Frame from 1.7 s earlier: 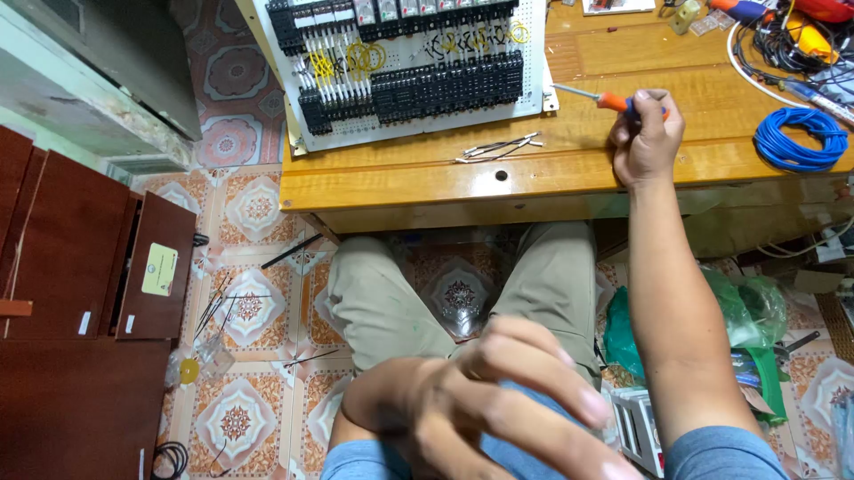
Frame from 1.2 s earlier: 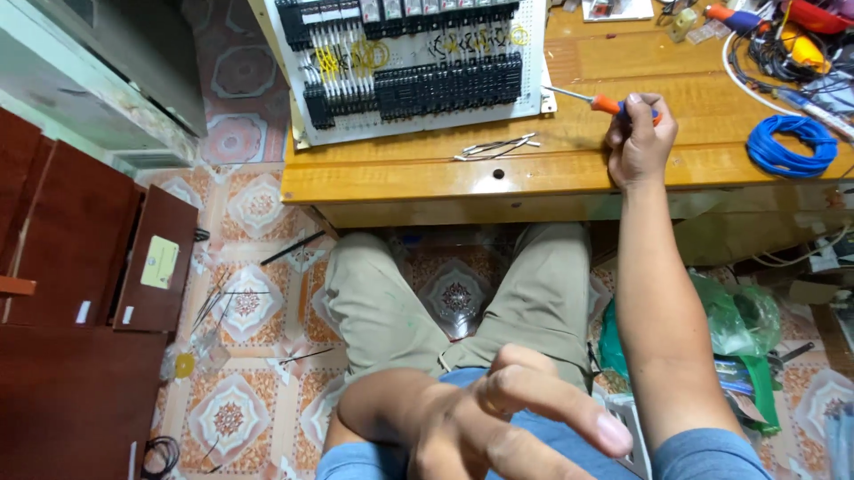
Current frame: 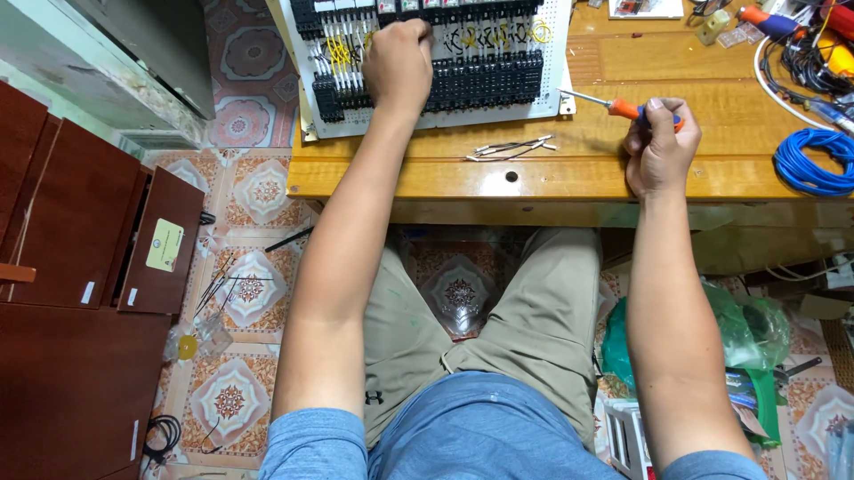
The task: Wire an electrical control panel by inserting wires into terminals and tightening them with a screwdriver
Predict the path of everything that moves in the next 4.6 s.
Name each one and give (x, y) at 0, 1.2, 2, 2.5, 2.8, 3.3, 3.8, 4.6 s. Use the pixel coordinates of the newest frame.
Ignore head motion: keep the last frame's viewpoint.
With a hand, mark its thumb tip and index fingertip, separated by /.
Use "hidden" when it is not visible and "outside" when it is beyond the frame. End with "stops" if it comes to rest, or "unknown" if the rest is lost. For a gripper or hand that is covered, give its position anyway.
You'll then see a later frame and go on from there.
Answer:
orange and blue screwdriver: (622, 108) (614, 108) (614, 109) (614, 109) (616, 108) (614, 109) (605, 100) (469, 81)
left hand: (427, 35)/(431, 37) (449, 46)/(444, 56) (447, 48)/(444, 49) (445, 49)/(445, 55) (447, 47)/(446, 50) (443, 52)/(442, 54) (445, 54)/(441, 57) (452, 49)/(445, 55)
right hand: (652, 102)/(659, 112) (645, 101)/(652, 112) (645, 102)/(652, 112) (646, 100)/(654, 113) (645, 100)/(654, 113) (644, 101)/(654, 113) (635, 93)/(642, 102) (469, 87)/(481, 84)

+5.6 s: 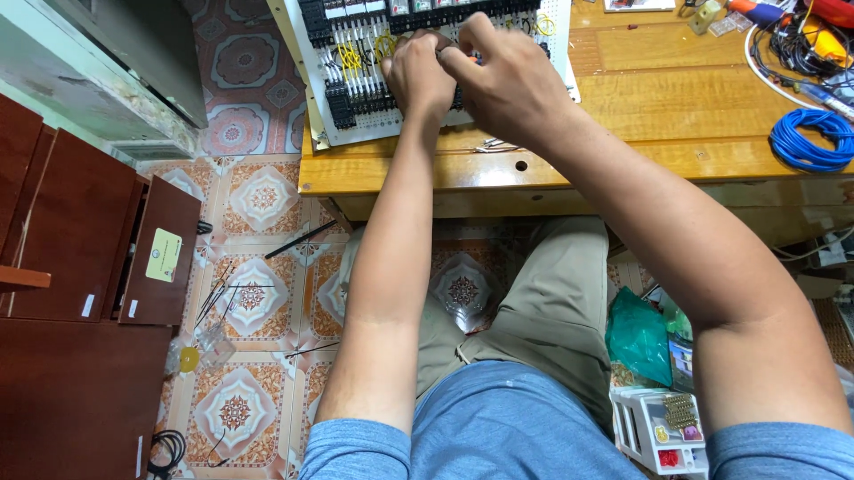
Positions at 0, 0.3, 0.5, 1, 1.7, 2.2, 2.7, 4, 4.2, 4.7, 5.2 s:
orange and blue screwdriver: (475, 59) (473, 61) (474, 58) (483, 60) (538, 40) (650, 106) (643, 114) (582, 93) (505, 89) (481, 80) (474, 72)
right hand: (476, 65)/(462, 60) (478, 90)/(459, 63) (489, 85)/(452, 54) (481, 85)/(463, 56) (564, 33)/(564, 36) (684, 103)/(689, 102) (675, 106)/(683, 110) (611, 90)/(609, 86) (515, 87)/(509, 89) (487, 86)/(480, 86) (477, 90)/(459, 60)

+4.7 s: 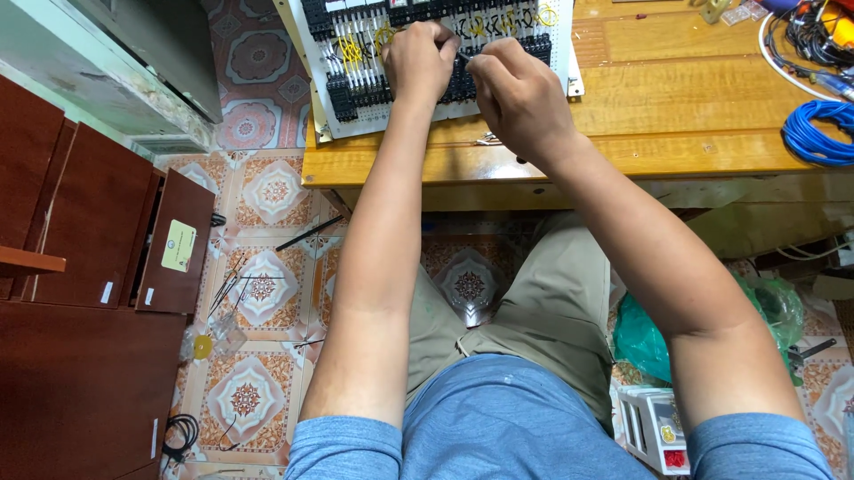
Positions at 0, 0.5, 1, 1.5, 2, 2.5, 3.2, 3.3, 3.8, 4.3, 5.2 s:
orange and blue screwdriver: (475, 64) (470, 57) (468, 50) (463, 58) (458, 66) (462, 69) (629, 95) (622, 100) stops
left hand: (458, 38)/(458, 44) (447, 47)/(457, 59) (440, 43)/(446, 60) (447, 43)/(450, 55) (448, 43)/(454, 51) (454, 41)/(455, 50) (457, 34)/(448, 30) (455, 29)/(448, 33) (449, 33)/(449, 33) stops
right hand: (481, 70)/(474, 70) (474, 75)/(455, 44) (474, 66)/(448, 35) (477, 80)/(458, 28) (457, 60)/(464, 33) (468, 68)/(475, 65) (660, 86)/(664, 99) (652, 91)/(658, 103) (646, 91)/(653, 102) stops

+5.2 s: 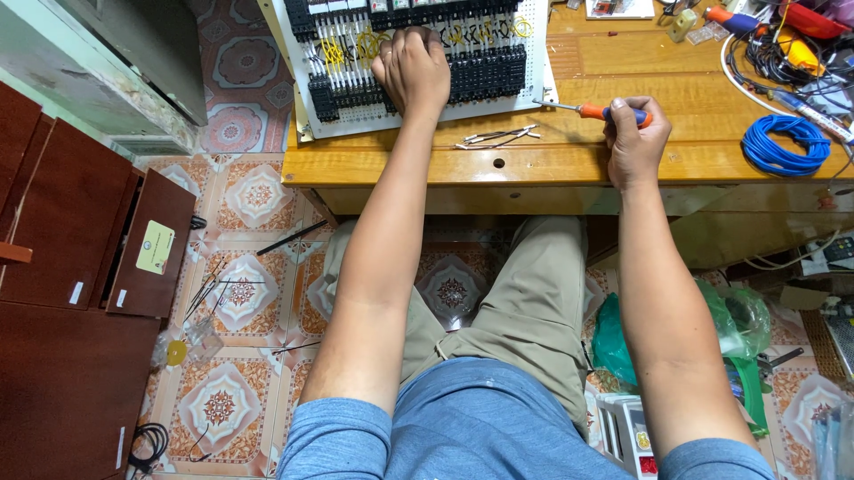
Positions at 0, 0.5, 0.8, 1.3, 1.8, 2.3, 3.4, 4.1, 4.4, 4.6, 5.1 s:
orange and blue screwdriver: (592, 112) (593, 111) (599, 104) (628, 82) (653, 91) (627, 120) (563, 208) (584, 214) (589, 218) (587, 220) (579, 227)
short black wire with white ends: hidden hidden hidden hidden hidden (469, 143) (521, 212) (548, 237) (548, 237) (549, 245) (540, 236)
left hand: (431, 33)/(430, 43) (434, 35)/(431, 44) (435, 40)/(429, 43) (483, 137)/(485, 128) (492, 148)/(486, 147) (479, 141)/(474, 146) (518, 220)/(524, 211) (539, 248)/(545, 242) (534, 243)/(546, 244) (535, 247)/(548, 248) (530, 237)/(539, 239)
right hand: (617, 101)/(621, 111) (618, 100)/(622, 109) (625, 98)/(629, 102) (640, 96)/(652, 76) (625, 110)/(644, 87) (586, 126)/(600, 126) (524, 216)/(529, 214) (551, 216)/(559, 240) (556, 218)/(556, 236) (560, 221)/(554, 246) (542, 216)/(548, 231)

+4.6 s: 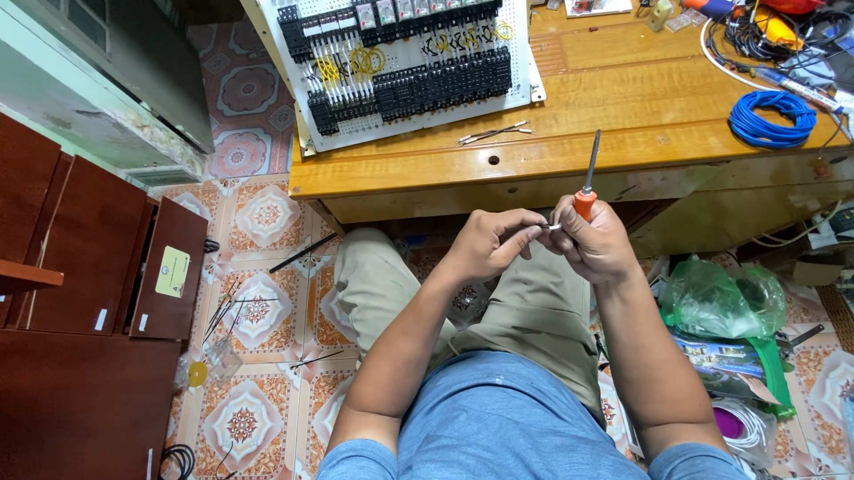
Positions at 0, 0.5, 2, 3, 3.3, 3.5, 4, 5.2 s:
orange and blue screwdriver: (584, 200) (577, 207) (583, 203) (572, 202) (567, 209) (573, 202) (558, 200) (571, 165)
short black wire with white ends: (550, 227) (541, 219) (523, 216) (519, 206) (519, 209) (524, 206) (491, 170) (469, 160)
left hand: (536, 229)/(548, 229) (530, 221)/(540, 222) (531, 218)/(532, 207) (519, 206)/(524, 203) (521, 208)/(521, 206) (530, 213)/(525, 207) (490, 179)/(490, 180) (478, 158)/(474, 153)
right hand: (559, 203)/(556, 228) (541, 200)/(548, 214) (547, 203)/(552, 193) (544, 202)/(552, 191) (528, 214)/(534, 212) (537, 204)/(541, 205) (526, 199)/(524, 198) (541, 165)/(546, 166)

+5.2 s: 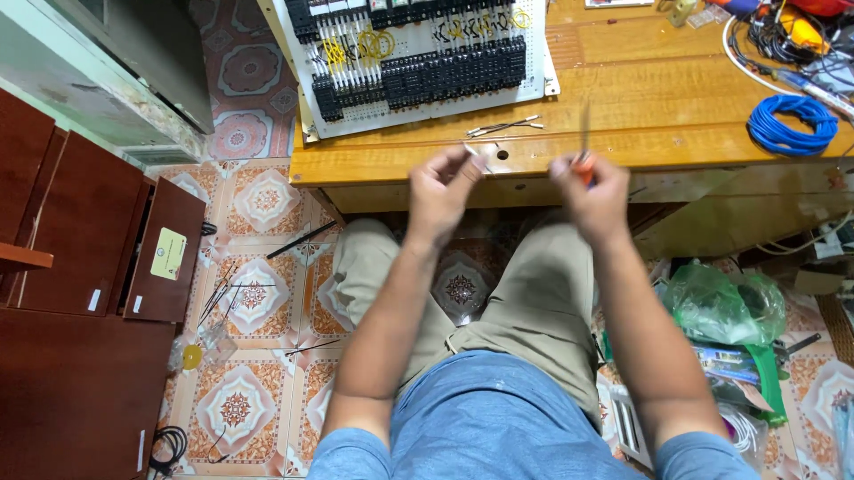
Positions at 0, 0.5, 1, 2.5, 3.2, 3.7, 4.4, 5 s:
orange and blue screwdriver: (583, 165) (612, 87) (622, 82) stops
short black wire with white ends: (478, 156) (409, 26) (423, 31) (423, 34) (422, 36) (423, 36) (423, 38) hidden
left hand: (487, 154)/(484, 149) (412, 30)/(409, 40) (417, 37)/(417, 38) (420, 40)/(415, 40) (417, 41)/(412, 36) (430, 35)/(420, 36) (424, 37)/(418, 34) (419, 37)/(418, 39)
right hand: (552, 164)/(556, 165) (592, 89)/(597, 101) (599, 85)/(603, 98) stops

